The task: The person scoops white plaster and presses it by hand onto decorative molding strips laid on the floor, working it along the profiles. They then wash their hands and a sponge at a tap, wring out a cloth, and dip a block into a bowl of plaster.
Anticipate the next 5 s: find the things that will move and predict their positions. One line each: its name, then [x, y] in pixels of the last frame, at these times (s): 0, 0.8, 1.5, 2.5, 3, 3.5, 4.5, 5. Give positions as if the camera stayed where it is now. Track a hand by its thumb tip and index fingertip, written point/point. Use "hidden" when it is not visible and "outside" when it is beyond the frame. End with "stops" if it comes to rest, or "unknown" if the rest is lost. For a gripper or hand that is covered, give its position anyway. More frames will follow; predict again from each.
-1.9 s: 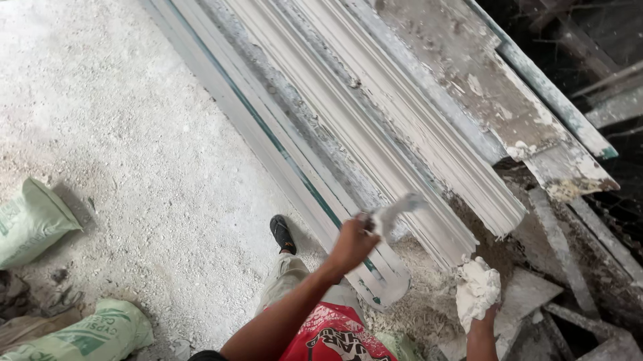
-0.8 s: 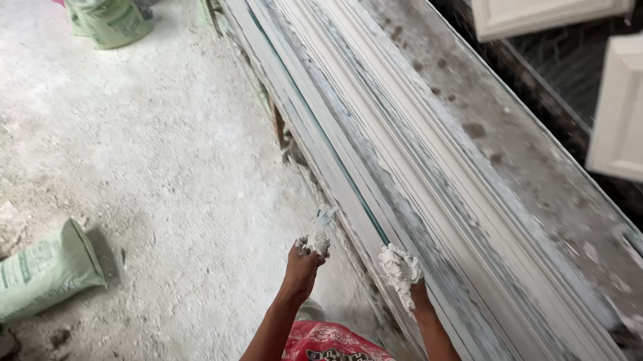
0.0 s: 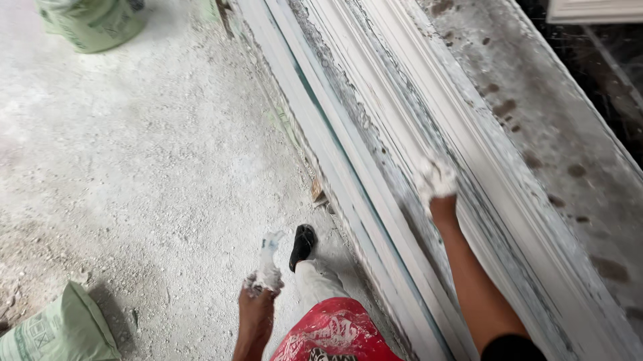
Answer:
small blue profile scraper: [269, 257] [269, 150] [274, 74] outside outside outside [336, 56] [371, 117]
left hand: [273, 282]/[268, 269] [264, 179]/[265, 164] [268, 97]/[268, 87] outside outside outside [321, 76]/[325, 63] [361, 131]/[363, 123]
right hand: [421, 176]/[428, 158] [377, 126]/[382, 121] [422, 202]/[436, 186] [298, 5]/[302, 4] outside outside [343, 70]/[353, 49] [376, 122]/[382, 108]

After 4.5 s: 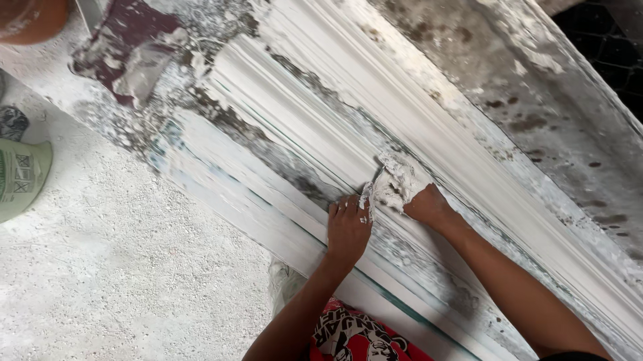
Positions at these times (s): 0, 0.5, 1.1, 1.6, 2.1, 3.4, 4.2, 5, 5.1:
small blue profile scraper: [373, 183] [440, 244] [493, 279] [553, 319] outside outside outside outside outside
left hand: [368, 218]/[365, 200] [435, 264]/[434, 255] [482, 304]/[487, 290] [541, 342]/[546, 329] outside outside outside outside outside
right hand: [388, 197]/[390, 166] [452, 256]/[453, 237] [502, 291]/[507, 263] [559, 325]/[568, 302] outside outside outside outside outside

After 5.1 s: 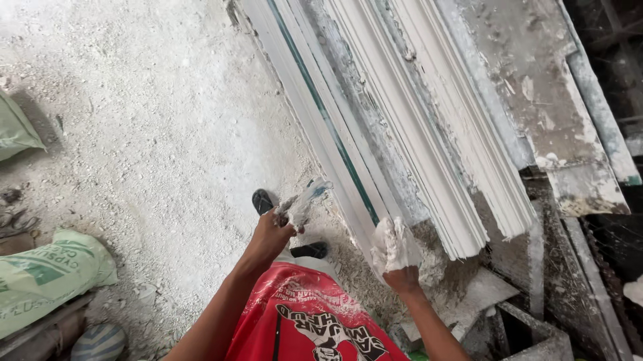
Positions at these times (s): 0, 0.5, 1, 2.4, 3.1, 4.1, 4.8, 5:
small blue profile scraper: [306, 200] [287, 146] [154, 62] outside outside outside stops
left hand: [294, 226]/[299, 221] [282, 172]/[285, 166] [166, 101]/[166, 91] outside outside outside outside outside
right hand: [376, 246]/[391, 222] [335, 164]/[340, 142] [301, 82]/[310, 90] outside outside outside outside outside

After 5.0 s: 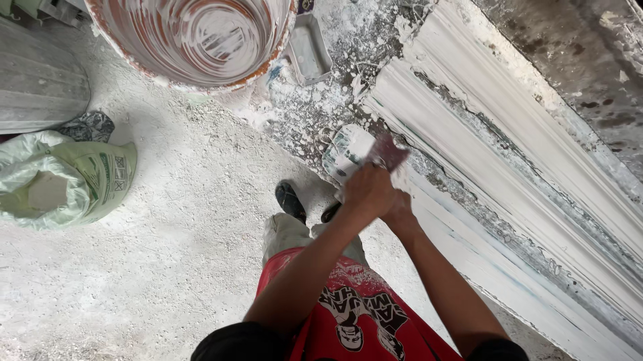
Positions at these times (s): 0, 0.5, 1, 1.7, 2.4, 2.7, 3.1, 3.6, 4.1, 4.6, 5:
wide maroon profile scraper: [383, 156] [373, 146] [378, 149] [502, 253] [603, 330] outside outside outside outside outside outside
left hand: [390, 186]/[380, 182] [381, 184]/[369, 183] [381, 191]/[364, 187] [479, 273]/[464, 276] [578, 332]/[565, 332] [617, 360]/outside outside outside outside outside outside
right hand: [368, 204]/[374, 198] [355, 195]/[363, 189] [350, 195]/[360, 186] [450, 259]/[456, 235] [539, 325]/[539, 307] [577, 346]/[579, 333] outside outside outside outside outside

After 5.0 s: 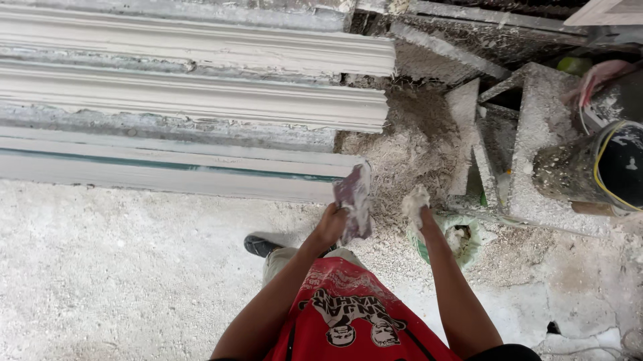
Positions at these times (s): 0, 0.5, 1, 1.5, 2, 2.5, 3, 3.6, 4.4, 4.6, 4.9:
wide maroon profile scraper: [353, 203] [328, 211] [300, 211] [249, 239] [195, 267] [47, 318] outside outside outside outside outside
left hand: [348, 209]/[356, 214] [321, 212]/[323, 216] [296, 223]/[302, 222] [251, 254]/[253, 249] [198, 281]/[200, 274] [54, 334]/[58, 317] outside outside outside outside outside
right hand: [412, 195]/[404, 196] [461, 152]/[452, 152] [407, 168]/[401, 171] [306, 198]/[307, 206] [235, 216]/[242, 223] [99, 226]/[111, 234] [25, 225]/[39, 229] outside/[1, 186] outside outside outside

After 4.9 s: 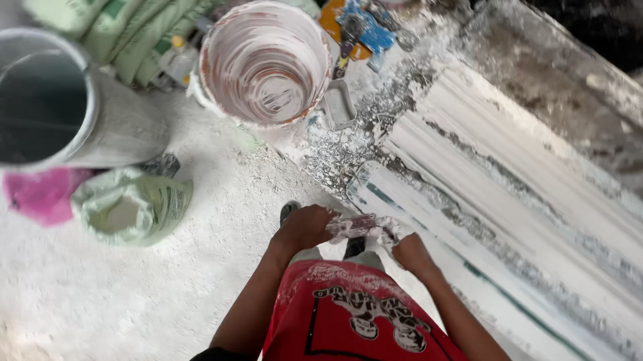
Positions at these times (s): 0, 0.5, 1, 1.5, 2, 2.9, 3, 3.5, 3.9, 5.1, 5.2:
small blue profile scraper: [314, 120] [312, 143] [310, 158] outside outside outside outside outside outside outside outside
wide maroon profile scraper: [351, 225] [380, 285] [383, 315] outside outside outside outside outside outside outside outside
left hand: [332, 236]/[332, 221] [321, 169]/[306, 156] [301, 174]/[299, 159] outside outside outside outside outside outside outside outside
right hand: [393, 243]/[394, 238] [386, 328]/[387, 325] [375, 359]/[373, 351] outside outside outside outside outside outside outside outside

